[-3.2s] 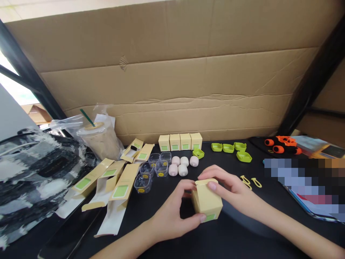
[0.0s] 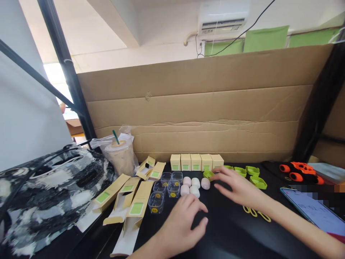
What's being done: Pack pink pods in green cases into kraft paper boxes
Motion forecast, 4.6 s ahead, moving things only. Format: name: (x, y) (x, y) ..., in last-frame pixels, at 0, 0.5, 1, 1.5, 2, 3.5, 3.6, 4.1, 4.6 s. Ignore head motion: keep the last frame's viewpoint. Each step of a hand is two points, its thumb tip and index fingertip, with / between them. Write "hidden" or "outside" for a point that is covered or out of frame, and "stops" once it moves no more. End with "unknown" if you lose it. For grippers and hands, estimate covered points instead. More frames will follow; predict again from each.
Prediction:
pale rounded pod: (195, 191) (195, 192) (215, 206) (216, 209) (216, 203) (216, 203) (216, 203) (216, 203) hidden
green case lid: (209, 174) (209, 174) (209, 174) (211, 175) (209, 181) (217, 211) (217, 211) (217, 219) (217, 217)
yellow hanging loop: (246, 206) (246, 206) (246, 206) (246, 206) (247, 205) hidden hidden hidden (219, 217)
left hand: (203, 221)/(208, 215) (188, 197)/(189, 201) (202, 202)/(204, 196) (212, 169)/(209, 165) (205, 177)/(205, 178) (221, 215)/(221, 209) (221, 216)/(223, 210) (215, 219)/(217, 225) (211, 220)/(210, 218)
right hand: (217, 182)/(210, 180) (195, 205)/(190, 191) (221, 212)/(213, 206) (216, 216)/(212, 210) (243, 207)/(239, 201) (220, 210)/(221, 218) (220, 211)/(221, 219) (219, 214)/(226, 227) (220, 234)/(214, 203)

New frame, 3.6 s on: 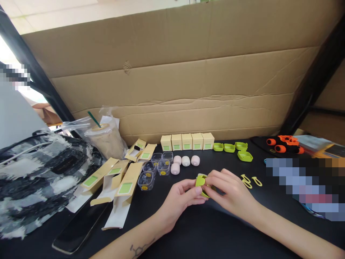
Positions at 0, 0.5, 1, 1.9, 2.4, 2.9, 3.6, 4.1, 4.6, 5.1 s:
pale rounded pod: (202, 178) (202, 178) hidden hidden (203, 178) (208, 171) (201, 187) (202, 190) (203, 196) (205, 199)
green case lid: (202, 185) (202, 191) (202, 190) (204, 183) (189, 179) (194, 184) (196, 195) (202, 199) (203, 204) (205, 206)
yellow hanging loop: hidden hidden (203, 190) (204, 185) (189, 179) (194, 186) hidden hidden hidden hidden
left hand: (205, 189)/(207, 184) (199, 191)/(201, 196) (196, 193)/(195, 191) (198, 182)/(201, 177) (185, 176)/(195, 177) (189, 178)/(200, 185) (194, 183)/(209, 191) (196, 185)/(211, 191) (199, 192)/(211, 196) (199, 194)/(209, 203)
right hand: (205, 184)/(206, 191) (203, 187)/(209, 198) (203, 204)/(199, 178) (207, 193)/(200, 175) (206, 183)/(199, 170) (208, 180)/(203, 167) (202, 195)/(193, 180) (203, 197)/(190, 180) (204, 201)/(190, 189) (204, 203)/(193, 195)

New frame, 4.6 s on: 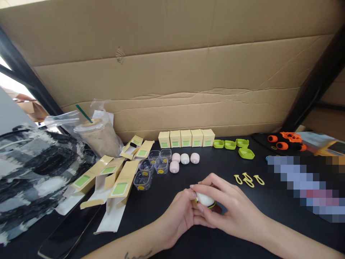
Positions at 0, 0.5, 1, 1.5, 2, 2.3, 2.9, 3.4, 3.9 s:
pale rounded pod: (204, 198) (206, 201) (205, 202) (205, 200) (208, 188) (208, 168) (202, 173) hidden hidden
green case lid: (204, 206) (206, 208) (205, 208) (205, 208) (209, 198) (218, 169) (210, 170) (207, 189) (206, 194)
clear plastic case: (161, 166) (161, 166) (161, 166) (161, 166) (161, 166) (162, 167) (190, 200) (204, 204) (202, 204)
yellow hanging loop: hidden hidden hidden hidden hidden (226, 172) (219, 170) (208, 181) (206, 189)
left hand: (200, 194)/(212, 197) (199, 196)/(210, 205) (198, 197)/(214, 210) (201, 193)/(215, 201) (192, 178)/(199, 183) (165, 172)/(166, 164) (186, 212)/(190, 213) (211, 214)/(203, 187) (211, 215)/(204, 187)
right hand: (205, 203)/(190, 190) (205, 205)/(193, 197) (201, 207)/(190, 196) (202, 213)/(190, 184) (209, 206)/(211, 186) (214, 180)/(211, 163) (208, 180)/(208, 165) (213, 200)/(201, 181) (212, 209)/(201, 191)

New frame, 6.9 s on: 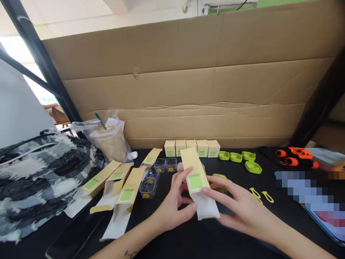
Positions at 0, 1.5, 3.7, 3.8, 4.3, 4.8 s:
kraft carton with green label and flaps: (196, 180) (203, 182) (208, 198) (210, 203) (213, 204) (213, 212)
green case lid: (219, 179) (219, 179) (219, 179) (219, 179) (215, 168) (213, 193)
clear plastic case: hidden hidden (222, 186) (222, 186) (207, 172) (209, 203)
yellow hanging loop: hidden hidden hidden hidden (221, 165) (214, 186)
left hand: (199, 205)/(192, 169) (205, 215)/(203, 183) (199, 213)/(194, 183) (200, 218)/(196, 186) (207, 222)/(199, 191) (207, 222)/(200, 189)
right hand: (218, 206)/(201, 191) (216, 208)/(210, 192) (233, 181)/(226, 178) (224, 179)/(219, 166) (211, 180)/(211, 159) (214, 209)/(206, 187)

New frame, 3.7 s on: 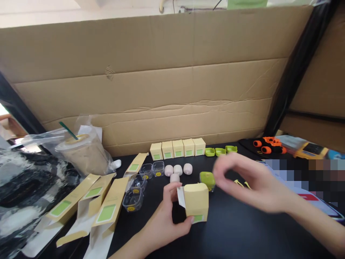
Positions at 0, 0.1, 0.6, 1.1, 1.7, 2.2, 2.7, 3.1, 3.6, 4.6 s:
kraft carton with green label and flaps: (195, 203) (197, 207) (201, 208) (202, 217) (201, 215) (200, 209) (199, 205) (198, 206) (199, 207) (203, 173)
green case lid: (207, 178) (207, 178) (200, 170) (199, 197) (195, 205) hidden hidden hidden hidden hidden
clear plastic case: (208, 187) (208, 187) (192, 175) (195, 209) hidden hidden hidden hidden hidden hidden
yellow hanging loop: hidden hidden (205, 166) (200, 189) hidden hidden hidden hidden hidden hidden
left hand: (188, 220)/(181, 188) (190, 224)/(183, 190) (196, 227)/(186, 195) (197, 227)/(187, 194) (195, 226)/(187, 196) (196, 229)/(192, 199) (194, 223)/(192, 208) (194, 222)/(184, 190) (193, 222)/(192, 194) (196, 225)/(181, 183)
right hand: (217, 180)/(211, 178) (209, 179)/(204, 166) (197, 182)/(196, 161) (201, 213)/(192, 191) (199, 204)/(195, 208) (203, 205)/(206, 211) (200, 190)/(196, 188) (196, 186)/(194, 191) (195, 187)/(194, 188) (207, 175)/(198, 158)

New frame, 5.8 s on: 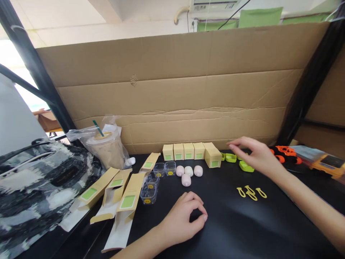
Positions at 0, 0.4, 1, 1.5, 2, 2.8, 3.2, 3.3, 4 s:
green case lid: (246, 166) (247, 166) (201, 200) (196, 189) (207, 198) (205, 197) (205, 198) (205, 199) (207, 203)
yellow hanging loop: (241, 192) (241, 192) (239, 190) (238, 188) (228, 191) (208, 197) stops
left hand: (204, 218)/(209, 220) (205, 216)/(208, 219) (196, 189)/(203, 193) (187, 185)/(197, 186) (205, 196)/(208, 196) (202, 195)/(207, 197) (203, 196)/(208, 198) (204, 197)/(210, 200) (208, 208)/(199, 210)
right hand: (230, 148)/(227, 148) (240, 164)/(248, 168) (214, 212)/(208, 208) (235, 189)/(238, 190) (211, 195)/(209, 197) (209, 196)/(207, 199) (209, 197)/(207, 202) (209, 198)/(207, 204) (211, 204)/(209, 199)

